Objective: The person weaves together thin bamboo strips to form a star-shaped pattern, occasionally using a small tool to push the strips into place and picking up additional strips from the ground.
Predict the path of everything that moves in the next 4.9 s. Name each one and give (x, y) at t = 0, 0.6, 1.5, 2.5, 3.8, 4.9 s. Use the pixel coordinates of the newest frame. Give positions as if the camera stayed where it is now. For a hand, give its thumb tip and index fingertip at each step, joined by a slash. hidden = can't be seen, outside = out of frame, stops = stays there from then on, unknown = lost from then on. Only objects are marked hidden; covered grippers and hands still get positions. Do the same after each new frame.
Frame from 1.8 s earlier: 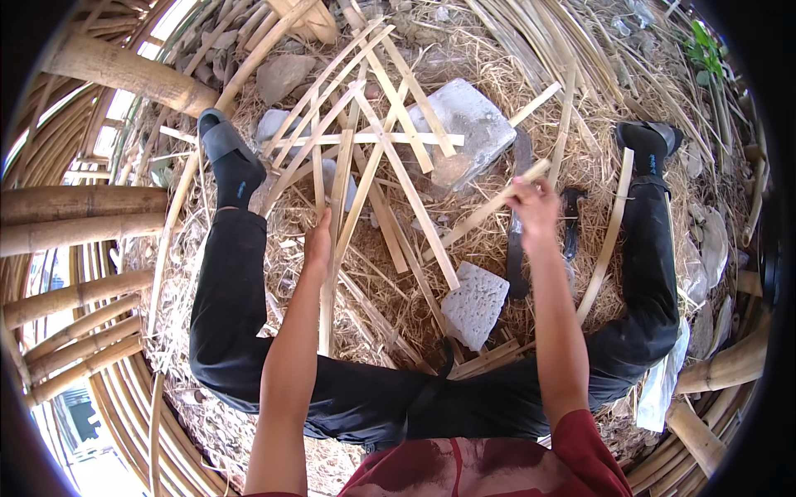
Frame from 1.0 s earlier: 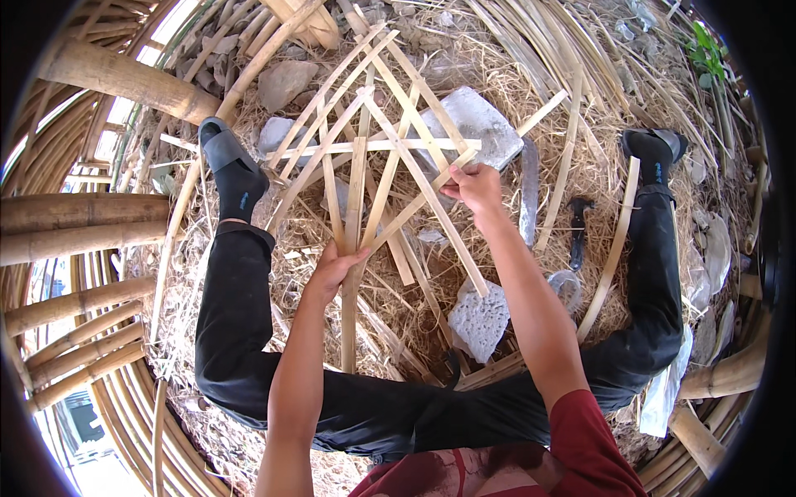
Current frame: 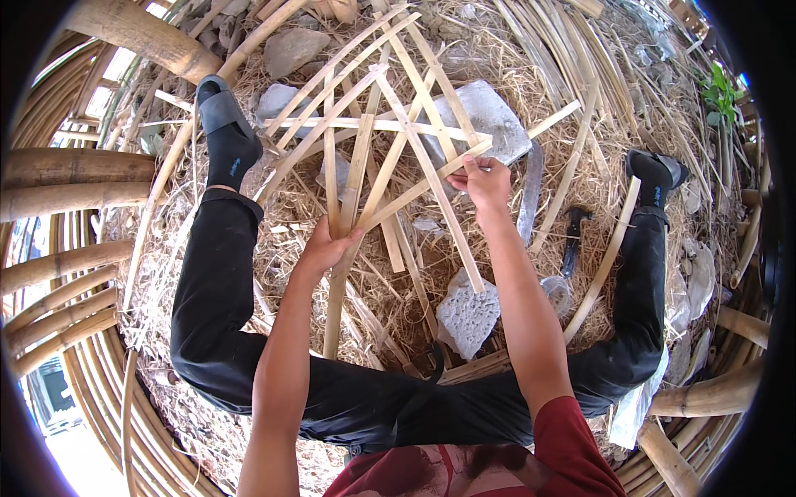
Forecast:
left hand: (360, 229)/(346, 218) (350, 239)/(337, 224) (349, 237)/(338, 225) (350, 226)/(338, 221) (362, 246)/(351, 231) (367, 239)/(341, 213)
right hand: (467, 156)/(467, 165) (473, 156)/(474, 163) (453, 184)/(489, 146) (467, 161)/(484, 142) (473, 155)/(485, 146) (478, 160)/(491, 149)

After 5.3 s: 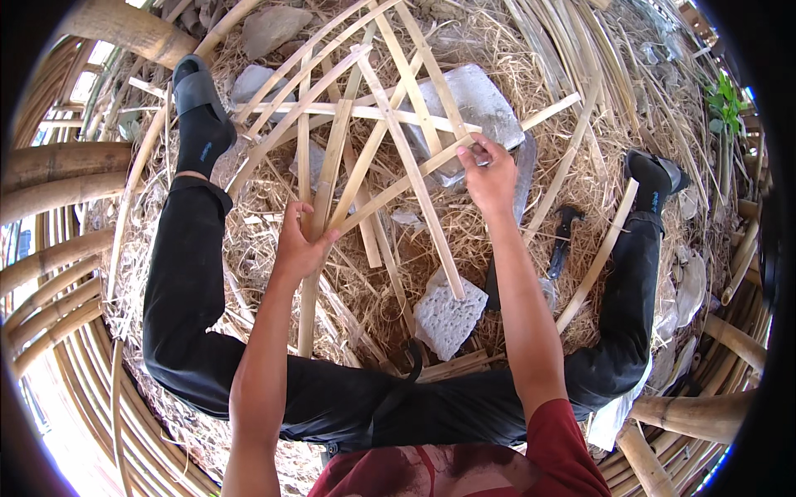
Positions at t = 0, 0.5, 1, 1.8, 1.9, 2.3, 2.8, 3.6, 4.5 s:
thin bamboo strip: (402, 186) (400, 184) (402, 183) (392, 194) (386, 194) (373, 201) (372, 205) (378, 204) (381, 201)
left hand: (337, 231)/(311, 210) (334, 233)/(311, 212) (336, 230)/(308, 208) (459, 145)/(457, 141) (462, 144)/(460, 139) (460, 144)/(455, 137) (457, 148)/(453, 139) stops
right hand: (463, 149)/(475, 136) (468, 142)/(471, 138) (469, 140)/(474, 143) (470, 132)/(472, 139) (472, 132)/(473, 139) (558, 305)/(553, 305) (535, 322)/(538, 322) (532, 208)/(537, 210) (500, 147)/(509, 131)

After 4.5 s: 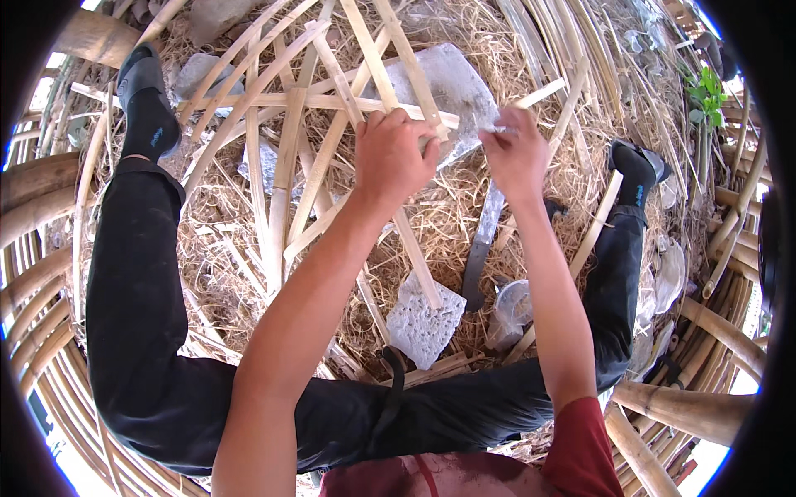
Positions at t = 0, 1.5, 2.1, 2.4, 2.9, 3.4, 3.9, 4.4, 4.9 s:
small metal nail: (493, 129) (489, 190) (488, 151) (464, 126) (444, 133) stops
right hand: (479, 137)/(489, 120) (480, 183)/(479, 176) (492, 159)/(490, 152) (474, 132)/(469, 125) (454, 127)/(452, 120) (454, 133)/(447, 121) (459, 132)/(461, 128) stops

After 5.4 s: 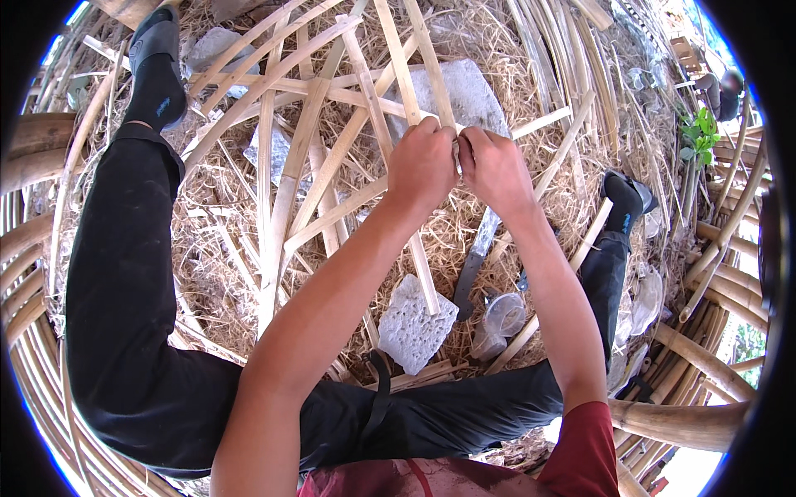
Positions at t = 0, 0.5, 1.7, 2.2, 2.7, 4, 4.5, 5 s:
thin bamboo strip: (372, 191) (370, 191) (354, 198) stops
black claw hammer: (524, 280) (524, 280) (539, 252) (555, 242) (519, 152) (523, 165) (512, 143) (536, 157)
right hand: (464, 145)/(472, 148) (465, 142)/(472, 146) (531, 239)/(546, 239) (555, 232)/(549, 215) (494, 157)/(507, 153) (499, 169)/(506, 163) (495, 148)/(508, 155) (500, 162)/(519, 159)

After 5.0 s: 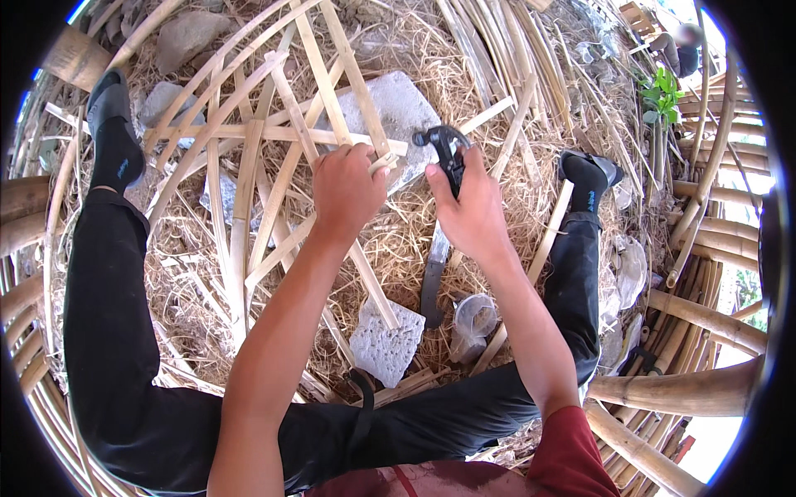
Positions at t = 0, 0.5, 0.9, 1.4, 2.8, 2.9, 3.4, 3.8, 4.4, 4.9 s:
black claw hammer: (450, 162) (430, 170) (451, 146) (427, 153) (413, 165) (456, 157) (437, 165) (430, 152) (417, 158) (493, 137)
right hand: (434, 169)/(456, 162) (423, 177)/(440, 170) (429, 163)/(446, 155) (427, 170)/(439, 157) (410, 181)/(424, 174) (420, 174)/(432, 166) (428, 170)/(437, 165) (428, 155)/(436, 149) (422, 158)/(432, 154) (452, 145)/(463, 142)

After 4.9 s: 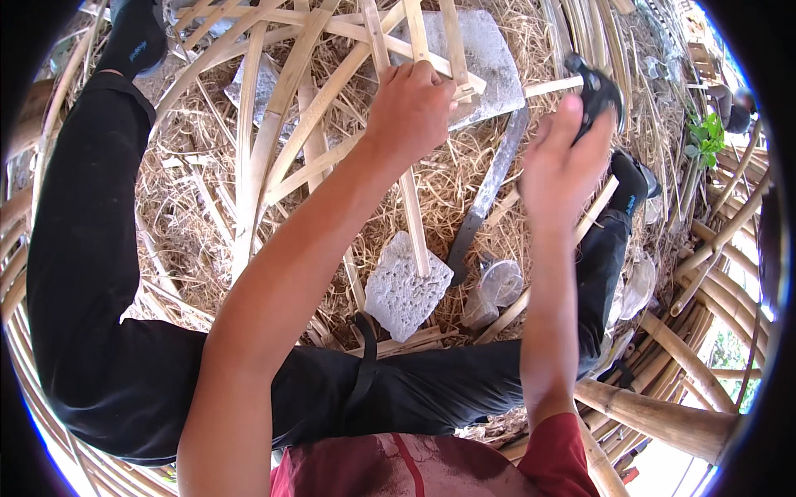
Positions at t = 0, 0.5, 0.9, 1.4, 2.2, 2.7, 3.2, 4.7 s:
black claw hammer: (592, 106) (549, 91) (500, 105) (488, 105) (482, 132) (489, 129) (523, 109) (486, 108)
right hand: (551, 96)/(556, 99) (515, 103)/(522, 102) (490, 110)/(500, 113) (492, 113)/(501, 110) (451, 123)/(459, 120) (453, 123)/(466, 119) (503, 115)/(517, 117) (491, 114)/(503, 107)

